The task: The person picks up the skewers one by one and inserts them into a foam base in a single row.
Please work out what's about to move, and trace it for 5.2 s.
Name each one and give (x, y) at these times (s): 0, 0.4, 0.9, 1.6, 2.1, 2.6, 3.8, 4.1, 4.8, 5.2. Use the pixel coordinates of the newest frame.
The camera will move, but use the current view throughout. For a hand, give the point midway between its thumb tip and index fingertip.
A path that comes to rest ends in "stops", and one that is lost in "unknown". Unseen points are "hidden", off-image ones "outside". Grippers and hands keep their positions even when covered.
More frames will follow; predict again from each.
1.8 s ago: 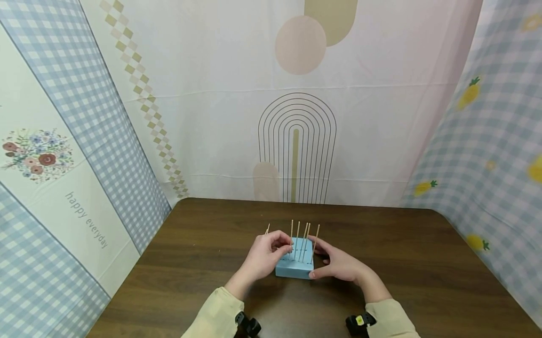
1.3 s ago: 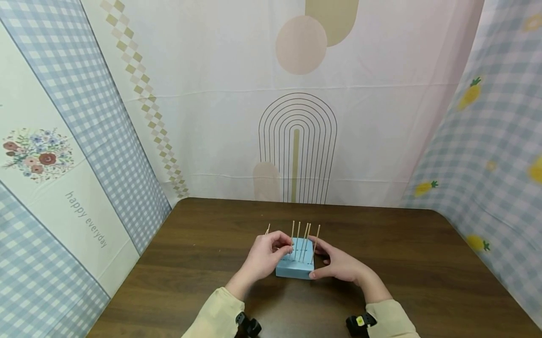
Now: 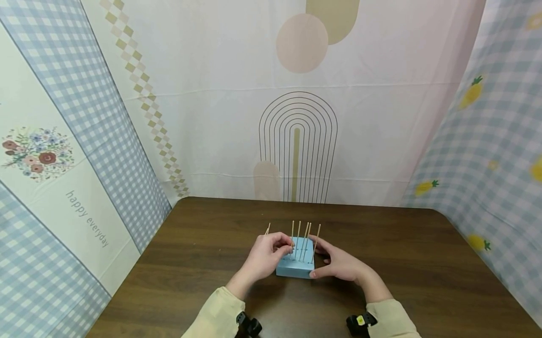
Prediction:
thin wooden skewer: hidden hidden hidden hidden (250, 267) (250, 267) (255, 257) (255, 256) (253, 254) (251, 251)
left hand: (295, 247) (296, 246) (295, 246) (295, 246) (283, 239) (257, 247) (258, 258) (256, 258) (253, 256) (251, 253)

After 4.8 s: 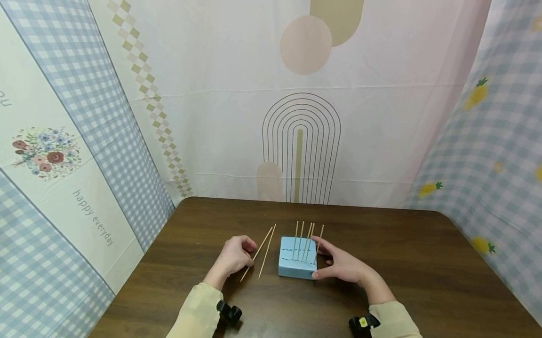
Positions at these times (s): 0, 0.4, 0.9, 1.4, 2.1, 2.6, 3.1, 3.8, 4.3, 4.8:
thin wooden skewer: (257, 253) (254, 250) (255, 245) (252, 235) (246, 233) (252, 233) (261, 233) (270, 234) (274, 243) (277, 244)
left hand: (256, 256) (254, 253) (253, 249) (252, 238) (253, 234) (260, 235) (269, 235) (279, 236) (284, 241) (285, 243)

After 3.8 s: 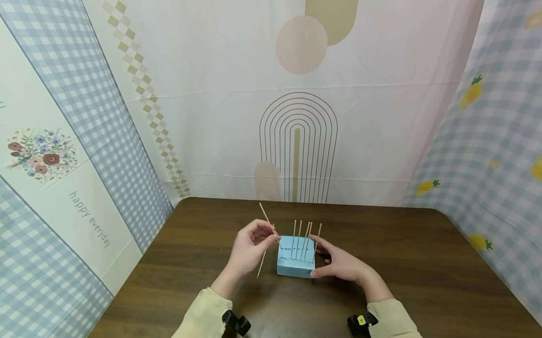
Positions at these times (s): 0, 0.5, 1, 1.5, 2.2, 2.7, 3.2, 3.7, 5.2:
thin wooden skewer: (272, 226) (276, 234) (278, 235) (278, 235) (284, 235) (285, 233) (286, 234) (287, 238) (288, 239)
left hand: (278, 234) (283, 239) (284, 241) (284, 241) (287, 241) (288, 239) (289, 241) (289, 245) (290, 249)

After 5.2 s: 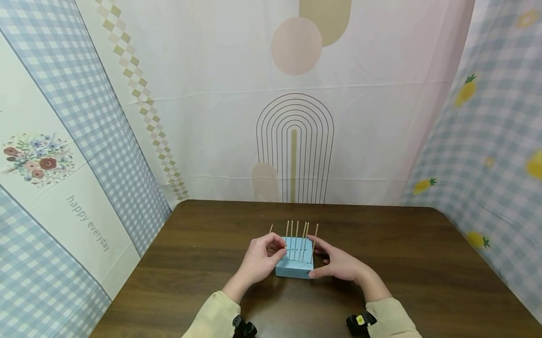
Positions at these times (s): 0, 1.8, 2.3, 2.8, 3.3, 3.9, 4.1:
thin wooden skewer: (271, 228) (264, 251) (265, 250) (273, 249) (269, 244) (261, 231) (261, 228)
left hand: (289, 249) (268, 253) (266, 257) (261, 256) (258, 250) (261, 237) (263, 235)

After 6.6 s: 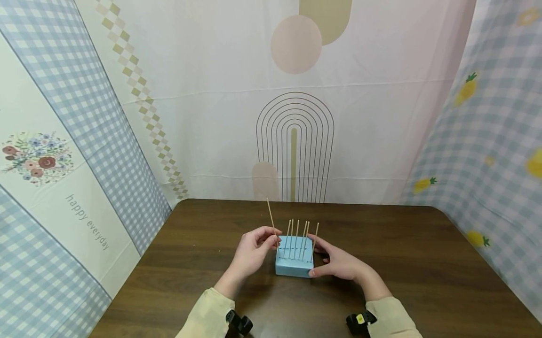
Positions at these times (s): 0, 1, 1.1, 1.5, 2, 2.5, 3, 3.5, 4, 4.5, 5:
thin wooden skewer: (274, 228) (280, 235) stops
left hand: (281, 236) (286, 245) (286, 246) (285, 246) (284, 248) (285, 248) (285, 248) stops

